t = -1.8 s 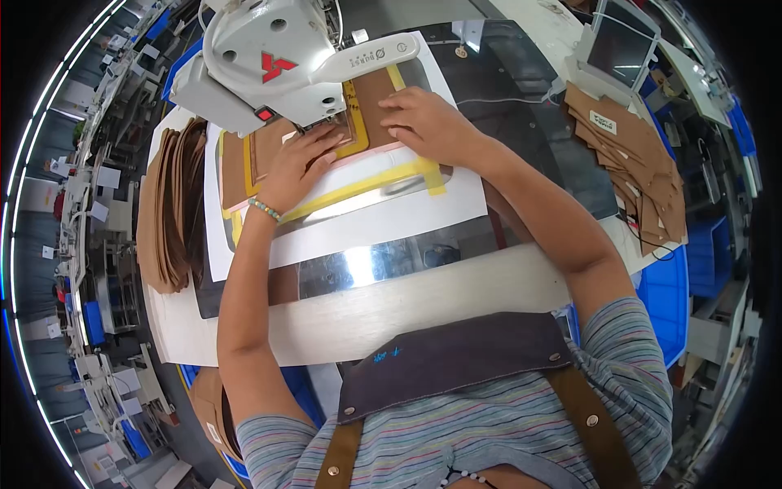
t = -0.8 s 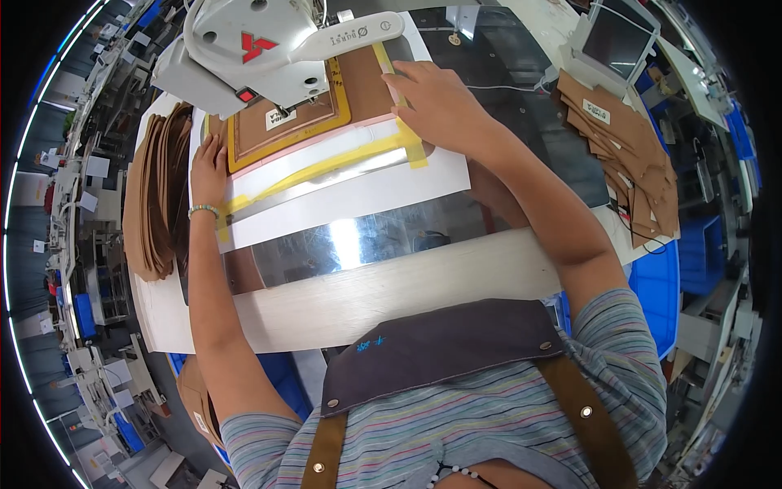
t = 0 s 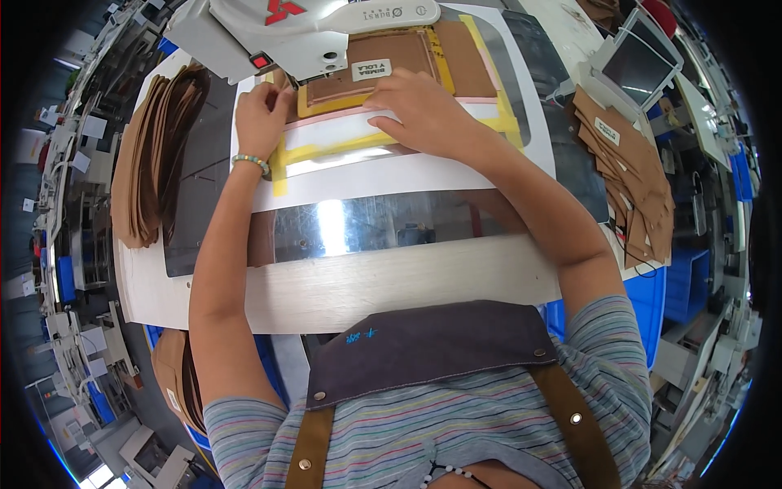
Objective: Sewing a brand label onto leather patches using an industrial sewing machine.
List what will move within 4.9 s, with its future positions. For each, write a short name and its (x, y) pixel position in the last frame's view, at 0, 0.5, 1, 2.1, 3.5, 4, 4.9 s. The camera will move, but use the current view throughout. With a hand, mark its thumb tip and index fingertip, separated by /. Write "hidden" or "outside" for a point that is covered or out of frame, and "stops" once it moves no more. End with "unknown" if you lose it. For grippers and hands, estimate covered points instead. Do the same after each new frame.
brown fabric panel with labelled pocket: (384, 66) (359, 66) (128, 255) (166, 372) stops
white backing sheet: hidden hidden hidden (368, 105) (358, 66) (391, 59) (392, 62)
left hand: (288, 88)/(276, 93) (250, 88)/(258, 98) (88, 316)/(73, 307) (156, 247)/(146, 229) (336, 136)/(327, 102) unknown
right hand: (374, 124)/(373, 110) (378, 134)/(384, 119) (396, 115)/(399, 109) (390, 97)/(389, 96) (369, 83)/(368, 83) (434, 52)/(431, 52) (456, 73)/(458, 76)

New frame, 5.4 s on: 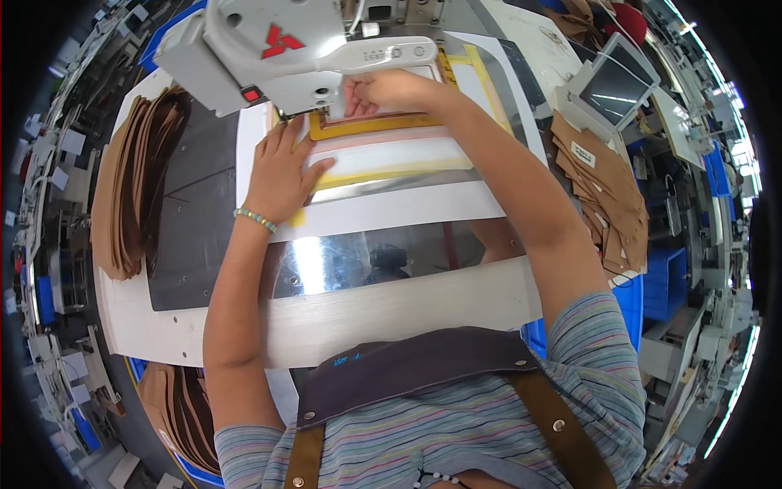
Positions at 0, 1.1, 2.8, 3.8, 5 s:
large brown fabric panel: hidden (109, 192) (225, 163) (373, 99) (382, 95)
left hand: (327, 162)/(312, 132) (122, 172)/(120, 174) (177, 254)/(178, 234) (289, 170)/(291, 143) (279, 167)/(277, 131)
right hand: (355, 95)/(346, 104) (438, 103)/(424, 104) (329, 164)/(318, 158) (475, 124)/(473, 101) (499, 144)/(496, 121)

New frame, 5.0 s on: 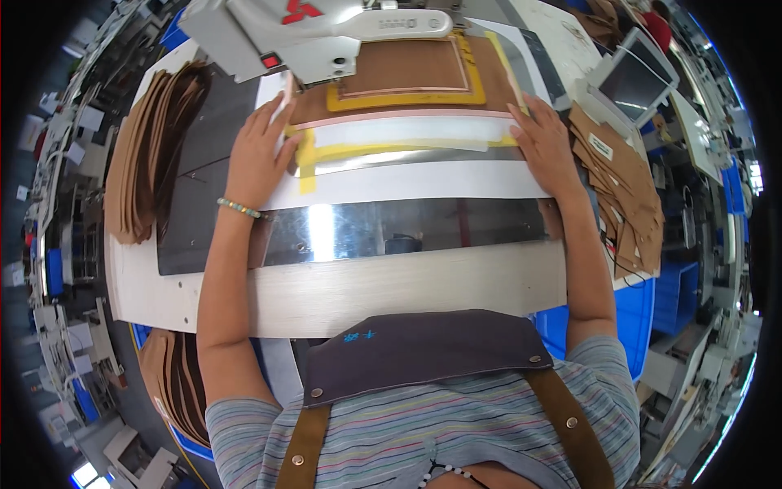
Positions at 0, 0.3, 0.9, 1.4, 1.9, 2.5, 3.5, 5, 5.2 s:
large brown fabric panel: (401, 76) (395, 75) (470, 81) (491, 78) (470, 91) stops
small brown patch with brand label: (604, 149) (604, 149) (604, 149) (589, 143) (577, 110) (385, 77) (395, 78) (399, 99) (393, 105)
left hand: (294, 137)/(294, 103) (296, 145)/(295, 124) (285, 142)/(288, 123) (283, 143)/(286, 123) (289, 145)/(291, 125) (297, 111)/(300, 93) (323, 79)/(336, 63) (289, 87)/(292, 75) (282, 93)/(284, 85)
right hand: (516, 128)/(513, 107) (513, 130)/(510, 109) (514, 126)/(515, 104) (590, 138)/(595, 142) (572, 102)/(575, 101) (390, 66)/(387, 68) (377, 98)/(344, 100) (372, 90)/(348, 84) (370, 95)/(346, 91)

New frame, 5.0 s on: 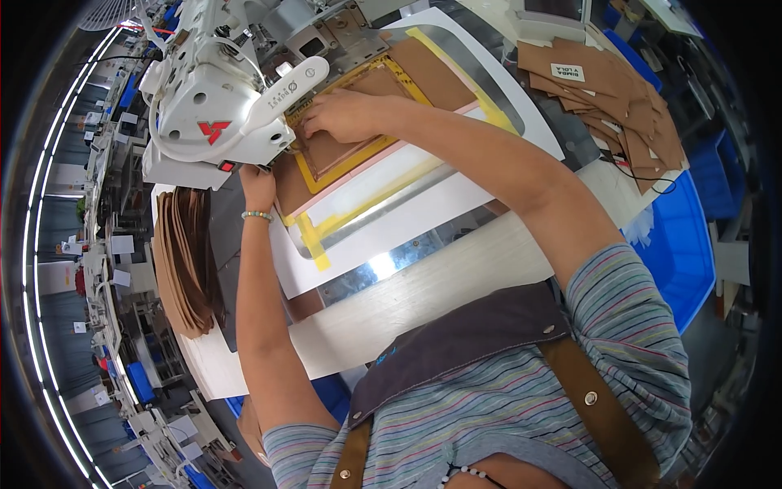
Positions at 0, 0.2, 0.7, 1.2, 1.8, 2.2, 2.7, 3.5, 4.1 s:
large brown fabric panel: (364, 125) (364, 125) (364, 125) (362, 153) (340, 163) (326, 173) (305, 186) (275, 216) (260, 220)
small brown patch with brand label: (352, 127) (345, 138) (356, 149) (364, 149) (356, 154) (344, 160) (319, 174) (287, 199) (278, 199)
left hand: (263, 162)/(261, 152) (259, 172)/(258, 164) (280, 190)/(279, 176) (323, 189)/(323, 166) (326, 191)/(322, 163) (341, 185)/(337, 158) (341, 186)/(337, 159) (315, 183)/(311, 162) (295, 225)/(292, 202)
right hand: (326, 132)/(305, 138) (326, 138)/(305, 145) (341, 147)/(321, 158) (413, 112)/(394, 105) (405, 115)/(388, 104) (397, 121)/(376, 115) (371, 136)/(358, 134) (341, 158)/(326, 157) (345, 194)/(320, 201)

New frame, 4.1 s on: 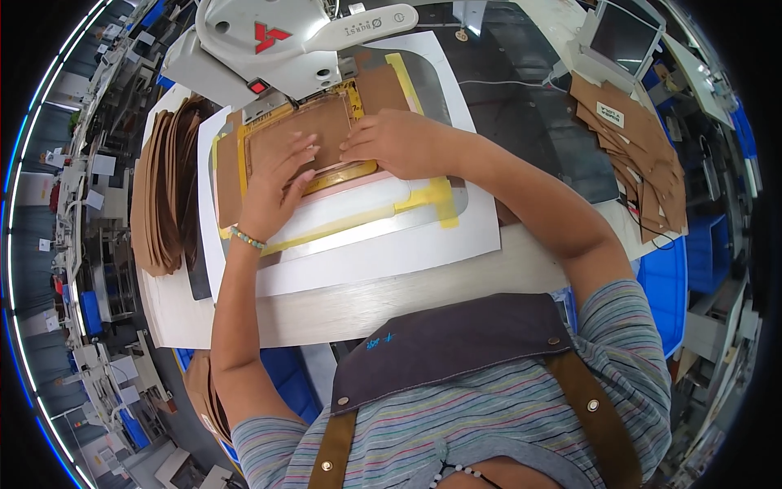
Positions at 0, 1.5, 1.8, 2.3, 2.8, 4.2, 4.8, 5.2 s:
large brown fabric panel: (312, 139) (313, 104) (310, 99) (305, 107) (311, 106) (168, 249) (211, 418) (201, 402)
small brown patch with brand label: (301, 141) (291, 111) (288, 103) (289, 110) (293, 108) (162, 253) (210, 423) (206, 418)
left hand: (309, 173)/(314, 148) (328, 136)/(333, 113) (324, 123)/(330, 105) (225, 143)/(218, 132) (225, 148)/(224, 138) (118, 305)/(101, 298) (237, 461)/(227, 463) (208, 386)/(195, 384)
right hand: (373, 156)/(344, 155) (388, 101)/(378, 100) unknown

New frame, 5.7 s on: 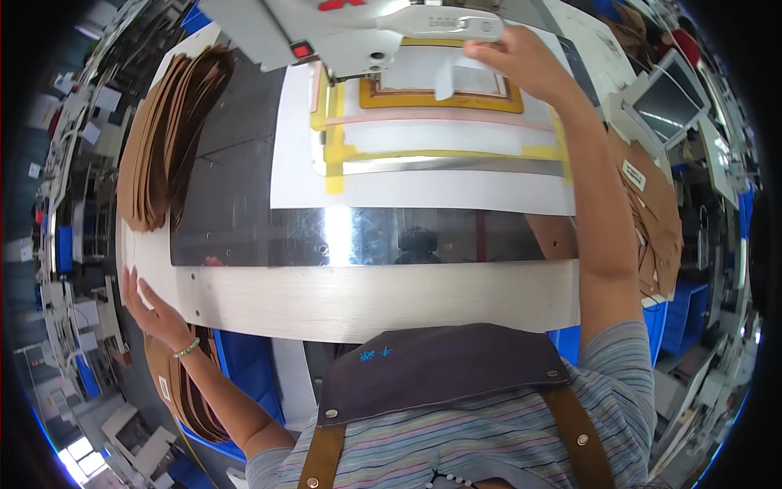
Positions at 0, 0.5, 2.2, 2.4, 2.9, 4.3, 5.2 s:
white backing sheet: (459, 76) (426, 72) (444, 71) (440, 72) (431, 70) stops
large brown fabric panel: hidden hidden hidden hidden hidden (140, 142) (252, 147)
left hand: (145, 279)/(137, 267) (361, 146)/(353, 116) (380, 143)/(363, 104) (381, 141)/(364, 103) (391, 144)/(370, 105) (139, 144)/(140, 144) (219, 228)/(216, 210)
right hand: (470, 53)/(477, 54) (442, 87)/(450, 86) (502, 95)/(497, 94) (495, 85)/(497, 89) (391, 72)/(386, 84) (507, 77)/(494, 74) (408, 136)/(397, 132)

